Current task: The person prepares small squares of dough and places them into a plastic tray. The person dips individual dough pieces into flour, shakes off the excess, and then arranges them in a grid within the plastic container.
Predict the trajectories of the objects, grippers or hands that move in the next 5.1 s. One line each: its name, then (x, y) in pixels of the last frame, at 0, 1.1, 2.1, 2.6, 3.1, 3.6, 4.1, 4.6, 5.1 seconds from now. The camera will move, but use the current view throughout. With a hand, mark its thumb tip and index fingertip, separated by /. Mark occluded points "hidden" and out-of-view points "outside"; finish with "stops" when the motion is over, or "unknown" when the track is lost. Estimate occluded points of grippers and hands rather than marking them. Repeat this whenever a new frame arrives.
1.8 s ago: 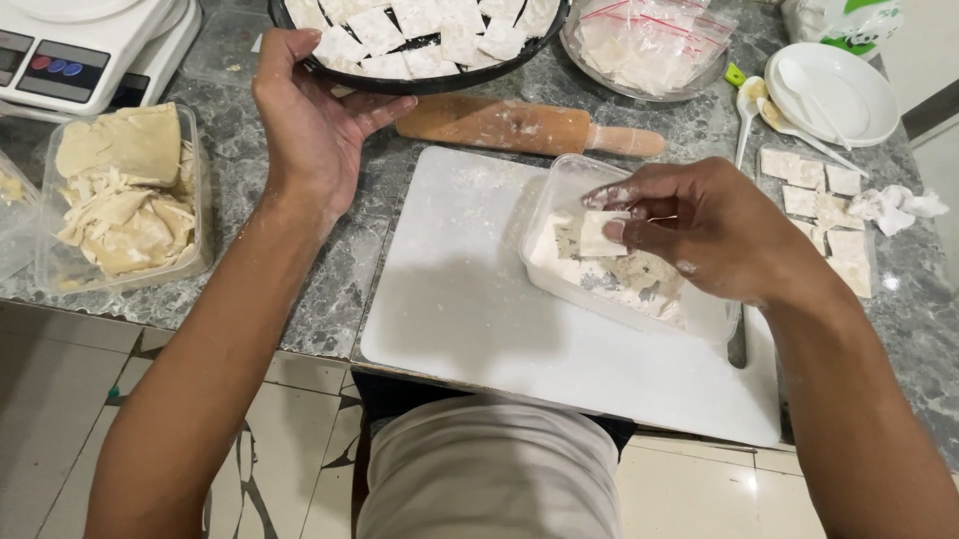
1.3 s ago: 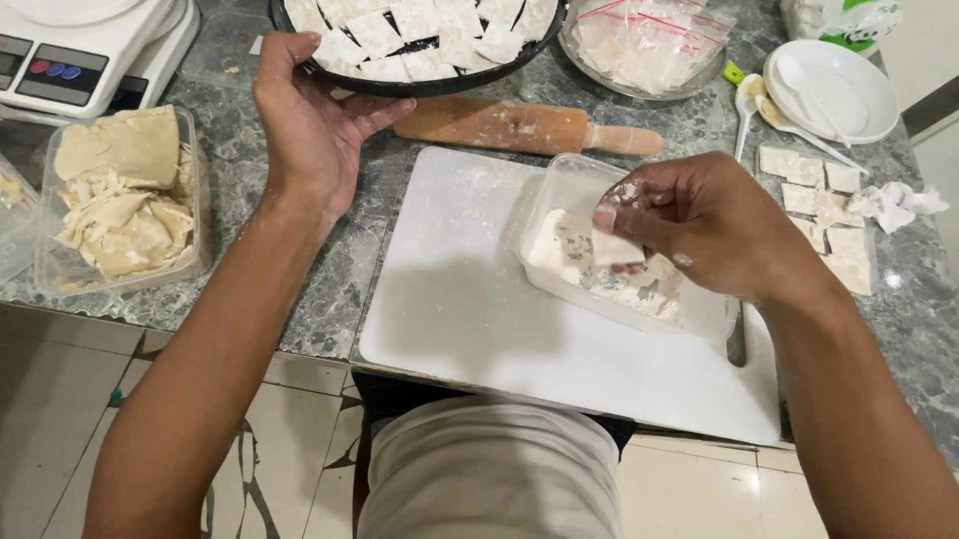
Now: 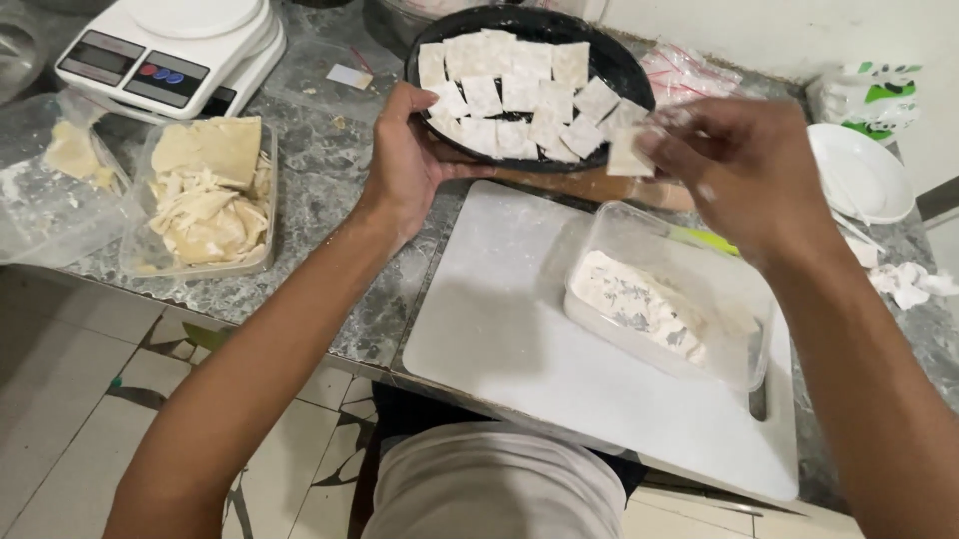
black oval tray of dough squares: (527, 90) (519, 76) (617, 92) (784, 107) (810, 111) (832, 115) (770, 141) (725, 165) (700, 117)
clear plastic flour container: (668, 296) (668, 296) (668, 296) (668, 296) (700, 236) (418, 41) (406, 83) (398, 60) (493, 158)
floured dough square: (631, 150) (615, 104) (712, 122) (861, 159) (880, 170) (896, 180) (855, 194) (811, 203) (775, 160)
left hand: (429, 97)/(456, 95) (415, 87)/(444, 81) (482, 74)/(495, 59) (650, 370)/(711, 204) (668, 308)/(729, 161) (404, 102)/outside (394, 142)/(404, 6) (394, 123)/outside (463, 256)/(491, 55)
right hand: (639, 135)/(654, 168) (620, 42)/(618, 33) (750, 112)/(720, 130) (894, 164)/(871, 173) unknown

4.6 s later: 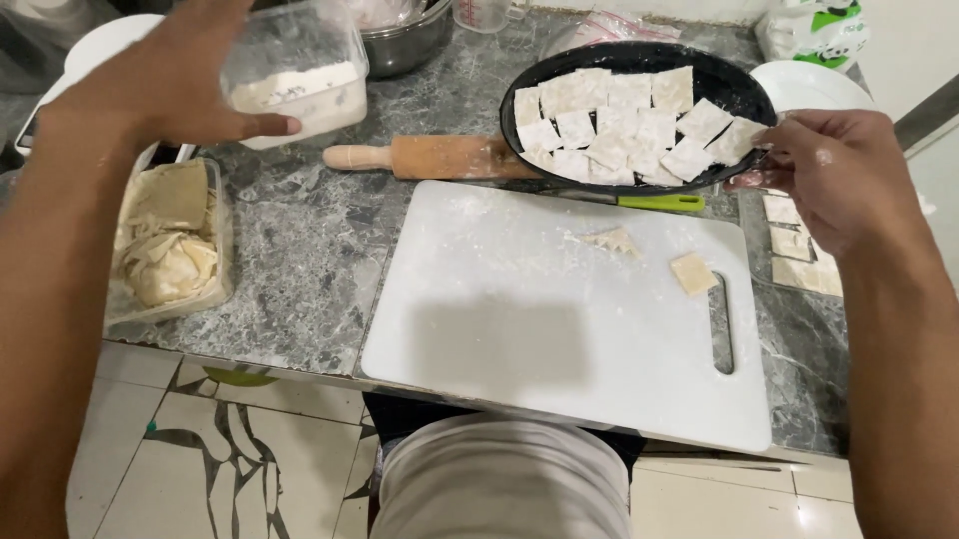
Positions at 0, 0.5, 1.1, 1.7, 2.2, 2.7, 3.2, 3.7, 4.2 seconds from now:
black oval tray of dough squares: (637, 118) (605, 75) (485, 80) (477, 85) stops
clear plastic flour container: (294, 75) (388, 152) (466, 239) (475, 245) (482, 250) (492, 256) (501, 268) stops
floured dough square: (736, 141) (693, 103) (561, 94) stops
jagged triangular dough scrap: (611, 241) (611, 241) (611, 241) (611, 241) (611, 241) (624, 238) (517, 268) (513, 275) (510, 280)
left hand: (298, 135)/outside (369, 250)/(352, 53) (457, 314)/(451, 144) (448, 319)/(417, 158) (454, 320)/(383, 167) (456, 331)/(389, 177) (448, 336)/(395, 184) (446, 337)/(396, 192) (446, 337)/(400, 194)
right hand: (770, 132)/(746, 149) (714, 97)/(698, 113) (569, 79)/(594, 91) (662, 167)/(649, 179) (691, 271)/(711, 269) (621, 249)/(637, 239) (542, 254)/(535, 257) (500, 281)/(518, 293) (522, 260)/(525, 266)

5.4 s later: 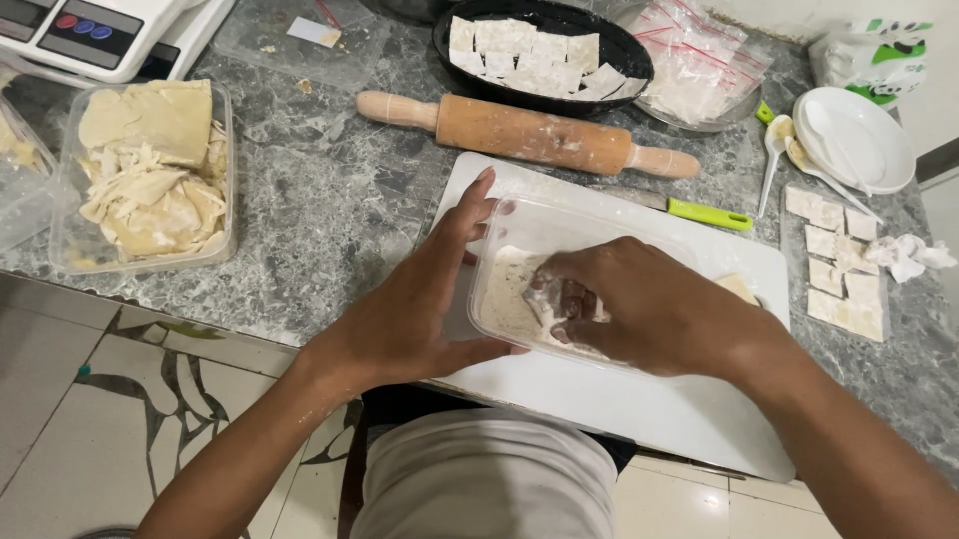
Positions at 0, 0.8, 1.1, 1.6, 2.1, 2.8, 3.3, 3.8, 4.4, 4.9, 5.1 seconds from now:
clear plastic flour container: (569, 280) (575, 282) (570, 283) (587, 285) (607, 284) (599, 287) (598, 290) (595, 296) (578, 286) outside outside
jagged triangular dough scrap: (542, 304) (542, 295) (561, 280) hidden hidden (553, 265) (562, 268) (599, 121) (546, 72) stops
left hand: (524, 352)/(487, 177) (524, 350)/(494, 180) (524, 352)/(493, 181) (531, 353)/(496, 180) (534, 354)/(502, 181) (531, 354)/(495, 180) (537, 353)/(499, 179) (535, 357)/(501, 173) (540, 374)/(532, 150) (479, 116)/outside (408, 17)/outside
right hand: (571, 331)/(551, 307) (548, 276)/(598, 316) (580, 285)/(571, 248) (580, 291)/(587, 300) (545, 303)/(551, 298) (584, 277)/(573, 291) (583, 271)/(572, 292) (640, 111)/(633, 137) (661, 47)/(666, 50) (792, 136)/(803, 134) (808, 139)/(818, 140)

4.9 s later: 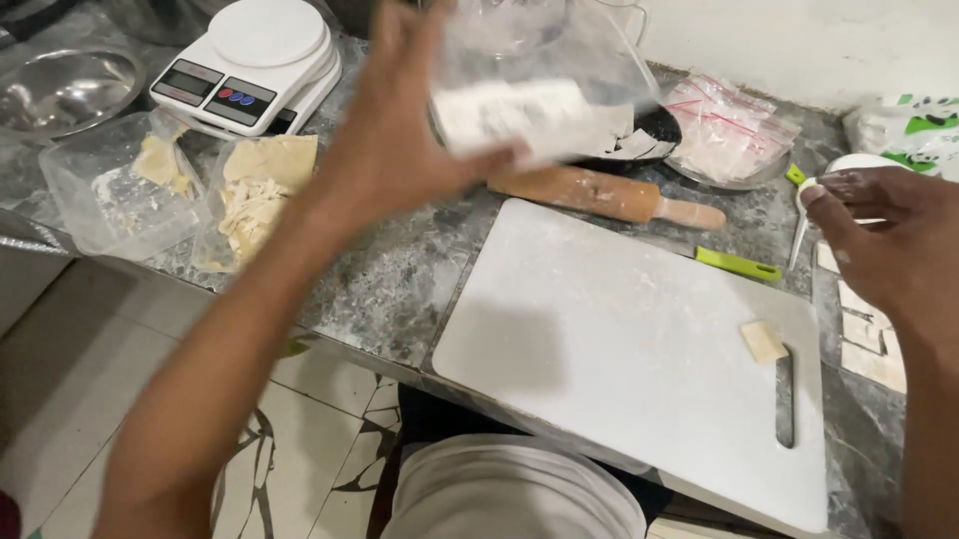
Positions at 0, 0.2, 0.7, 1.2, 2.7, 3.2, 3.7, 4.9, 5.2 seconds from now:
clear plastic flour container: (539, 82) (509, 49) (463, 79) (469, 101) (537, 110) stops
left hand: (525, 160)/outside (477, 89)/outside (404, 117)/(379, 12) (410, 150)/(394, 44) unknown
right hand: (810, 189)/(822, 188) (828, 193)/(840, 194) (851, 201)/(863, 203) (846, 203)/(860, 207) (759, 244)/(772, 227) (748, 252)/(753, 235) (739, 259)/(744, 251) (781, 247)/(791, 228) (777, 247)/(791, 227)

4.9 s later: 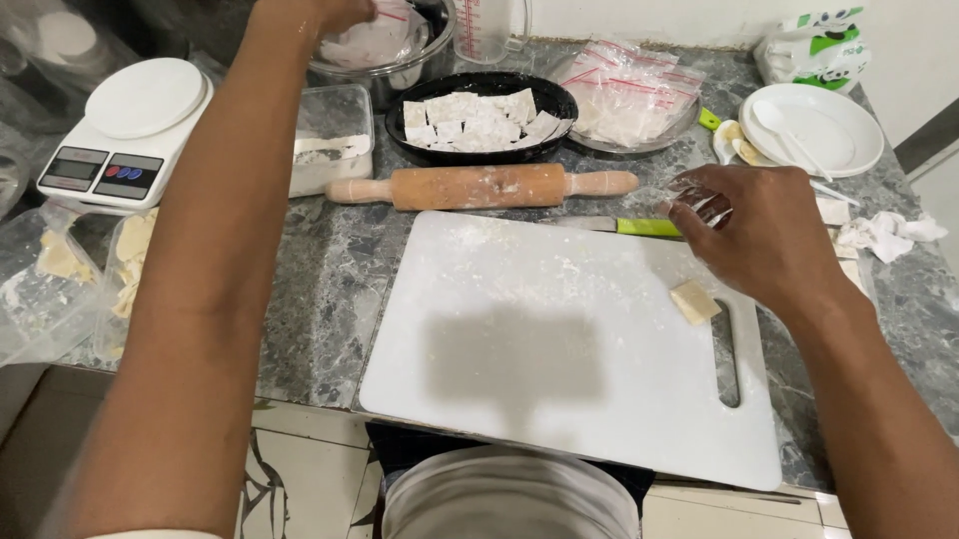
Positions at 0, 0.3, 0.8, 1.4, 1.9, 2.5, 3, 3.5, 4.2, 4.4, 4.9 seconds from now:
small clear zip bag: hidden hidden hidden (544, 26) (591, 217) (608, 206) (607, 218) (605, 229) (583, 206) (560, 194) (556, 191)
right hand: (674, 209)/(683, 186) (671, 210)/(683, 185) (668, 213)/(680, 199) (691, 202)/(702, 180) (702, 187)/(712, 175) (606, 221)/(608, 237) (620, 230)/(613, 241) (603, 240)/(617, 252) (637, 235)/(650, 241) (666, 243)/(654, 202) (624, 285)/(611, 262)

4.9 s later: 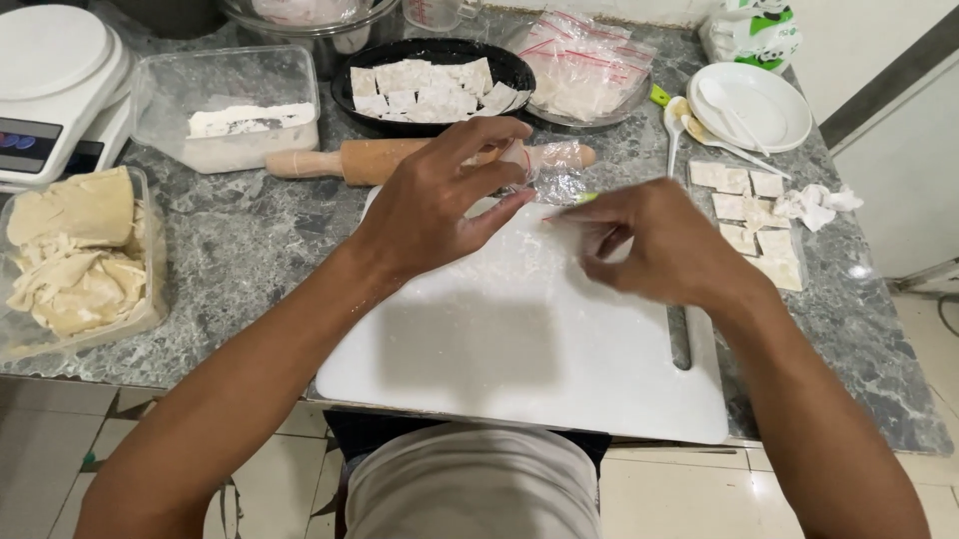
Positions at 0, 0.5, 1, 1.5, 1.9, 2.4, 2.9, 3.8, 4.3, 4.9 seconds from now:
small clear zip bag: (515, 163) (510, 154) (507, 155) (496, 145) (482, 141) (481, 141) (480, 136) (462, 118) (480, 135) (479, 131)
clear plastic tray of dough squares: (746, 223) (746, 223) (746, 223) (746, 223) (743, 221) (748, 229) (722, 227) (502, 292) stops
small crumpled white tissue piece: (791, 205) (791, 205) (791, 205) hidden hidden hidden (751, 192) (486, 240) (487, 239) (738, 160)
left hand: (525, 194)/(519, 186) (522, 183)/(515, 174) (523, 181)/(513, 168) (510, 169)/(496, 160) (501, 164)/(489, 150) (500, 163)/(492, 150) (498, 163)/(489, 150) (495, 159)/(461, 60) (509, 178)/(481, 78) (498, 171)/(480, 72)
right hand: (583, 260)/(571, 236) (552, 230)/(558, 233) (553, 241)/(535, 200) (722, 208)/(825, 166) (681, 212)/(815, 153) (694, 219)/(835, 148) (677, 247)/(798, 146) (556, 235)/(536, 172) (501, 250)/(487, 221) (732, 157)/(739, 153)

